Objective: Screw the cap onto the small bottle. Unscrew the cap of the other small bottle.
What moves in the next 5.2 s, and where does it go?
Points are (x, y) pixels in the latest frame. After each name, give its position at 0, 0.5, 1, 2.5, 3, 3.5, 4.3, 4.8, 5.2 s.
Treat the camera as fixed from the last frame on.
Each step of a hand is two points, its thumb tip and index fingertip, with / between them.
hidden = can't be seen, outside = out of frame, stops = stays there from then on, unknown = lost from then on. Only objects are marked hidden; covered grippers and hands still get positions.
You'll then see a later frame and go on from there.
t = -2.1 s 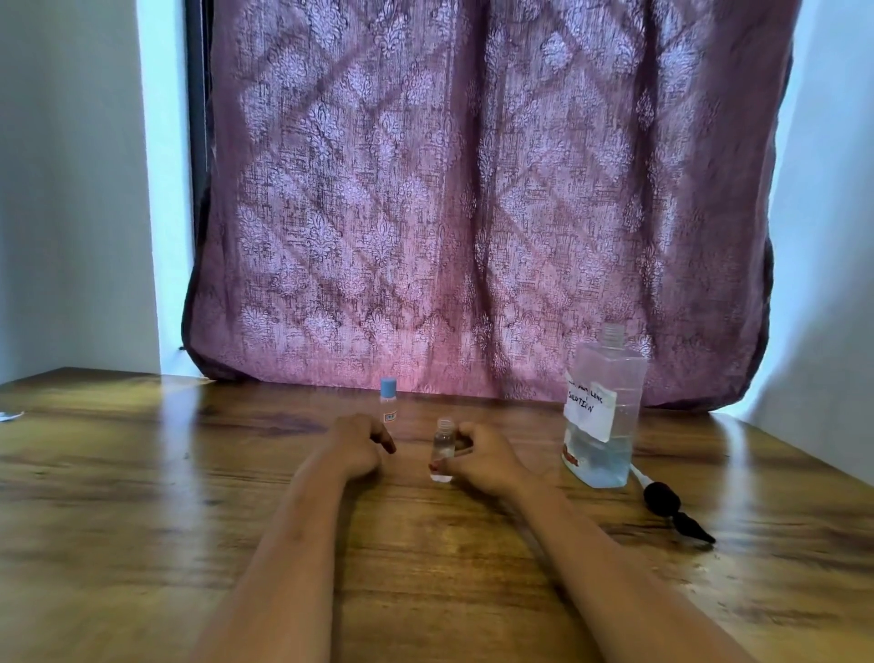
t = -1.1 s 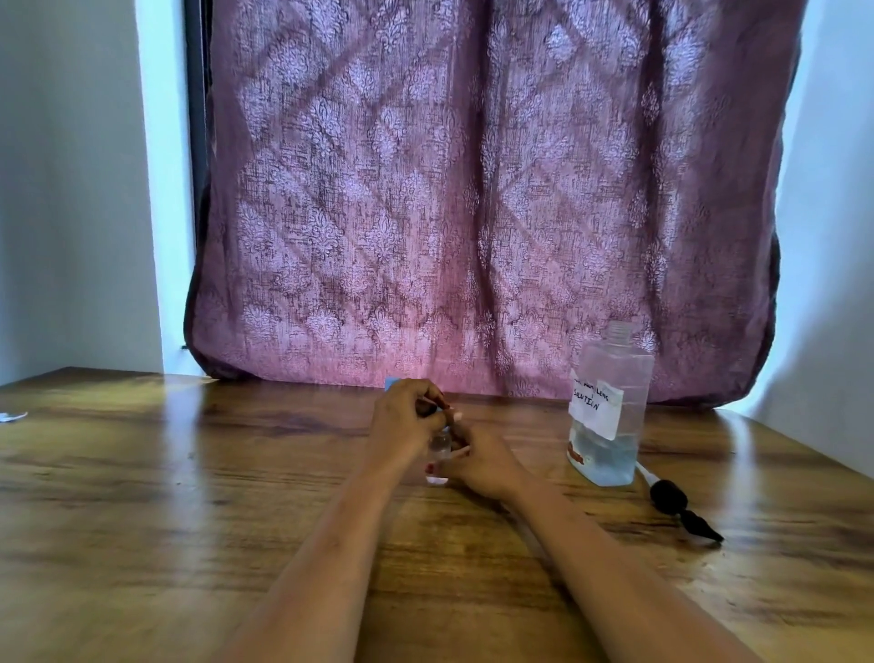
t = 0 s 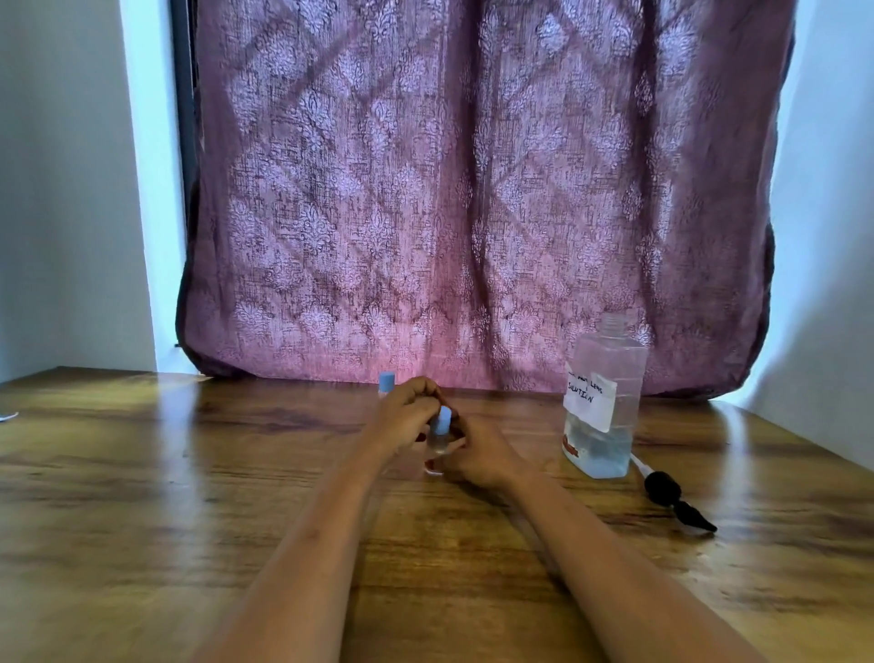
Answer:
small clear bottle: (437, 450) (439, 449) (435, 449) (487, 417) (462, 410) hidden hidden (461, 403) (461, 403)
small blue cap: (442, 418) (441, 410) (433, 409) (495, 385) (467, 382) stops
small clear bottle: (385, 405) (385, 405) (385, 405) (385, 405) (385, 405) (385, 405) (456, 443) stops
small blue cap: (386, 381) (386, 381) (386, 381) (386, 381) (386, 381) (386, 381) (456, 404) (452, 408) (452, 411)
left hand: (431, 407)/(441, 407) (447, 408)/(452, 399) (452, 403)/(441, 400) (390, 409)/(390, 402) (374, 405)/(374, 403) (358, 417)/(359, 400) (467, 456)/(461, 435) (450, 456)/(458, 437) (455, 458)/(461, 440)
right hand: (423, 466)/(423, 428) (424, 458)/(423, 437) (427, 455)/(407, 425) (478, 421)/(484, 398) (456, 416)/(464, 401) (400, 373)/(418, 351) (445, 414)/(449, 405) (444, 416)/(439, 404) (480, 408)/(484, 396)

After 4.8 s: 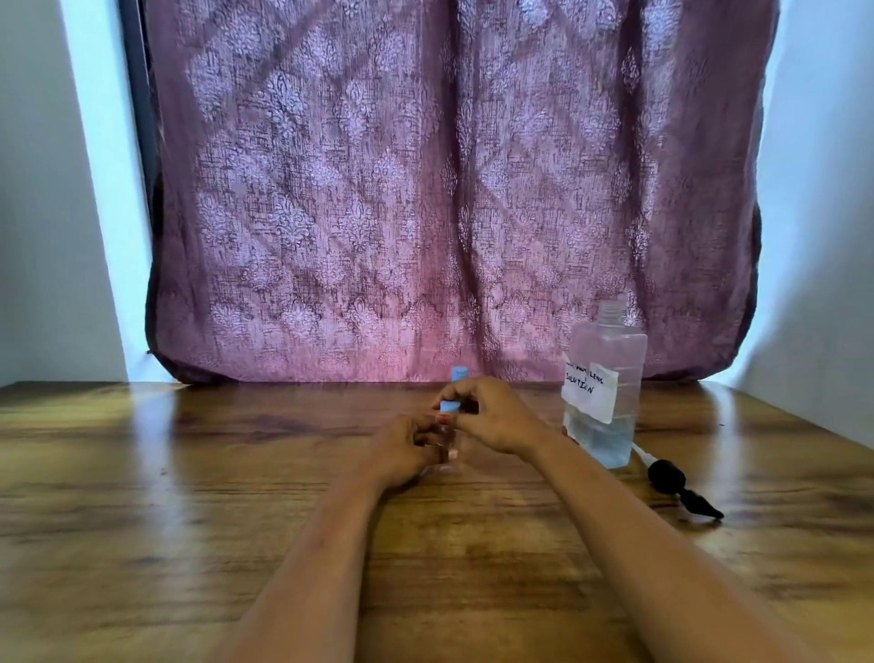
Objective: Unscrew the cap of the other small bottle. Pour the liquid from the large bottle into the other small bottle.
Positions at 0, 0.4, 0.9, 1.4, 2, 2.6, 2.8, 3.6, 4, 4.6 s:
small blue cap: (449, 407) (449, 410) (449, 408) (451, 405) (456, 368) hidden hidden (491, 444) stops
large clear labelled bottle: (604, 388) (604, 388) (604, 388) (604, 388) (604, 388) (604, 388) (604, 388) (604, 388) (604, 388) (552, 387)
right hand: (441, 416)/(435, 403) (478, 405)/(481, 392) (440, 420)/(433, 404) (428, 418)/(428, 389) (437, 378)/(430, 367) (465, 450)/(478, 435) (474, 465)/(487, 447) (563, 344)/(567, 328) (575, 336)/(662, 301) (511, 370)/(554, 317)

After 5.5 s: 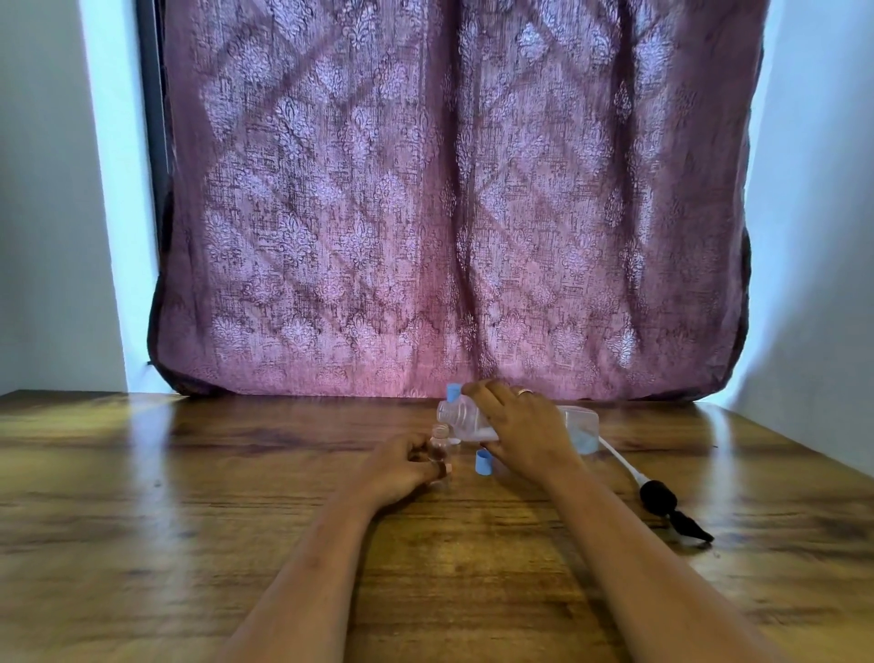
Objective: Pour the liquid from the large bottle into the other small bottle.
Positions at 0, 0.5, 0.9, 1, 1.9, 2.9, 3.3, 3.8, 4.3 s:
right hand: (485, 443)/(467, 388) (492, 440)/(471, 391) (489, 443)/(472, 393) (486, 441)/(471, 391) (501, 441)/(468, 395) (497, 442)/(467, 396) (502, 441)/(468, 394) (503, 439)/(466, 394) (491, 427)/(481, 379)

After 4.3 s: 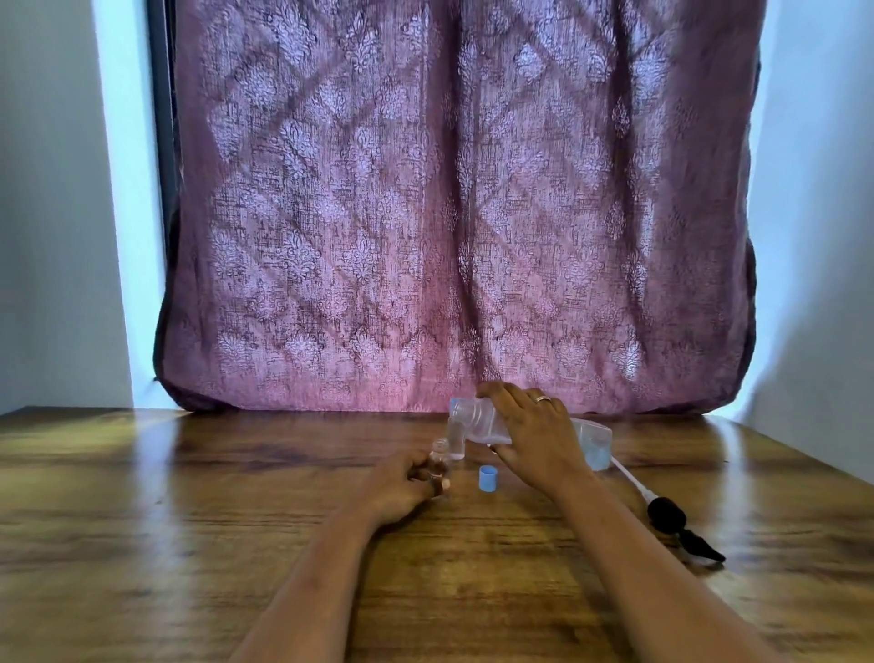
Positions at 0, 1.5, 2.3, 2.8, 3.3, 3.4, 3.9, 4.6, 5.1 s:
right hand: (494, 442)/(483, 394) (509, 461)/(470, 413) (511, 453)/(467, 410) (501, 466)/(466, 414) (505, 451)/(475, 407) (504, 448)/(474, 406) (506, 458)/(469, 412) (515, 448)/(468, 411) (511, 451)/(468, 412)

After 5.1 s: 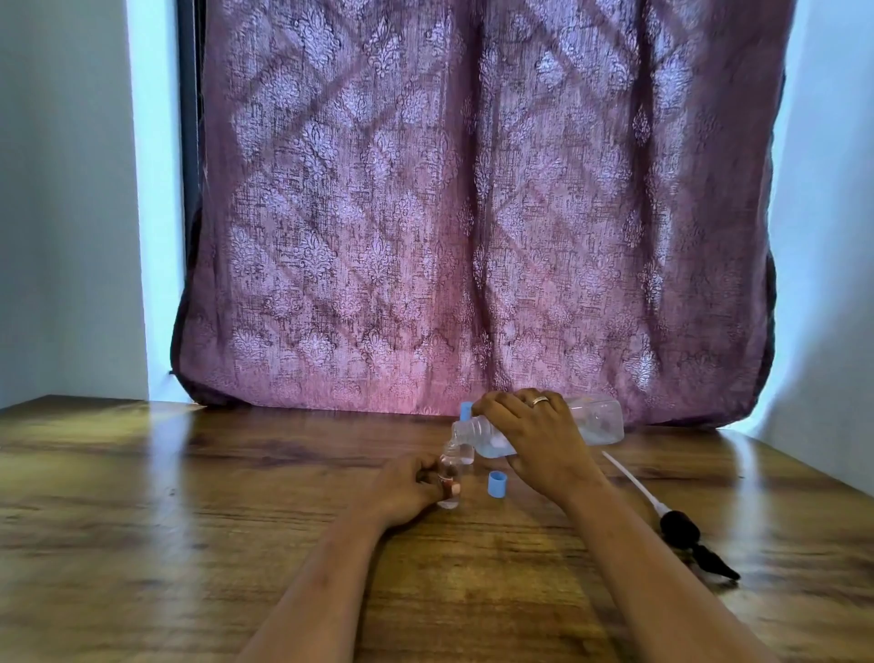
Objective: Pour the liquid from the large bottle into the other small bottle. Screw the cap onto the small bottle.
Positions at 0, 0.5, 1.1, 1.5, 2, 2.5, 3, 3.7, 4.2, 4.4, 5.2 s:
left hand: (461, 486)/(459, 477) (460, 484)/(459, 470) (460, 487)/(459, 473) (460, 487)/(458, 472) (460, 488)/(461, 474) (459, 489)/(459, 475) (460, 488)/(460, 476) (460, 487)/(455, 467) stops
right hand: (522, 457)/(480, 416) (519, 456)/(480, 417) (518, 455)/(479, 415) (513, 458)/(478, 414) (516, 457)/(478, 415) (525, 450)/(480, 413) (499, 445)/(487, 400) (514, 397)/(562, 356) (527, 381)/(573, 339) (522, 379)/(529, 349) (489, 486)/(489, 481)

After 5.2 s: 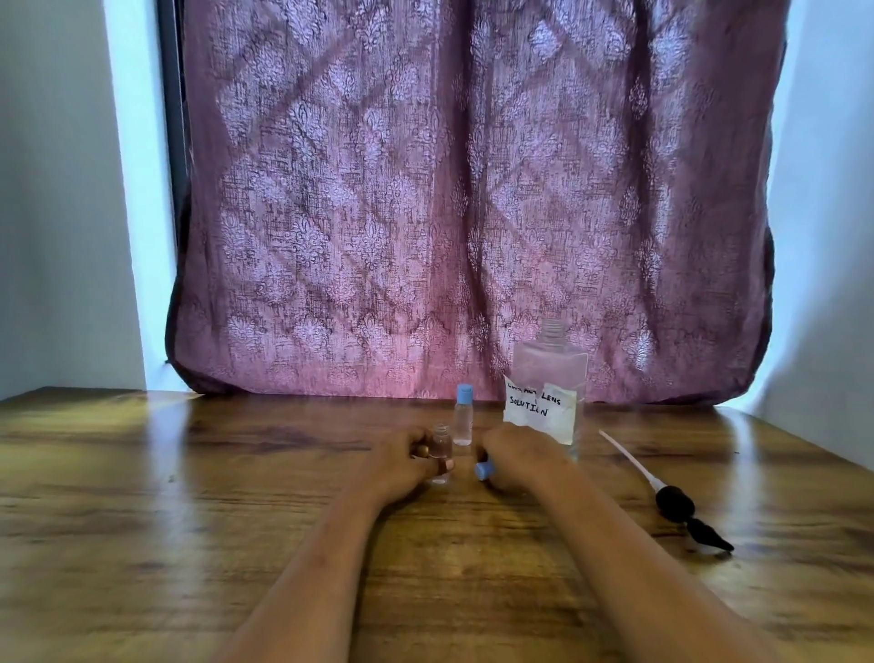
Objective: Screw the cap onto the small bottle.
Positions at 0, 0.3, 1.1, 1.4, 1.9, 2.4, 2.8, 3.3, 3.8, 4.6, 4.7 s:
small clear bottle: (440, 455) (439, 456) (440, 457) (440, 456) (439, 458) (439, 458) (445, 457) (437, 456) (399, 435) (383, 434) (385, 435)
small blue cap: (483, 470) (473, 434) (442, 420) (442, 418) (440, 420) (441, 424) (450, 426) (443, 415) (390, 407) (383, 407) (383, 407)
left hand: (453, 463)/(447, 447) (453, 464)/(447, 448) (449, 456)/(447, 443) (451, 457)/(450, 441) (450, 454)/(449, 444) (447, 458)/(449, 443) (450, 460)/(455, 442) (447, 450)/(444, 433) (416, 422)/(387, 415) (392, 431)/(375, 437) (391, 431)/(376, 439)
right hand: (486, 467)/(485, 461) (467, 439)/(469, 421) (445, 425)/(431, 405) (439, 429)/(434, 396) (423, 427)/(421, 396) (436, 421)/(431, 401) (435, 439)/(433, 419) (434, 414)/(435, 390) (449, 403)/(450, 389) (454, 420)/(452, 406) (454, 423)/(451, 410)

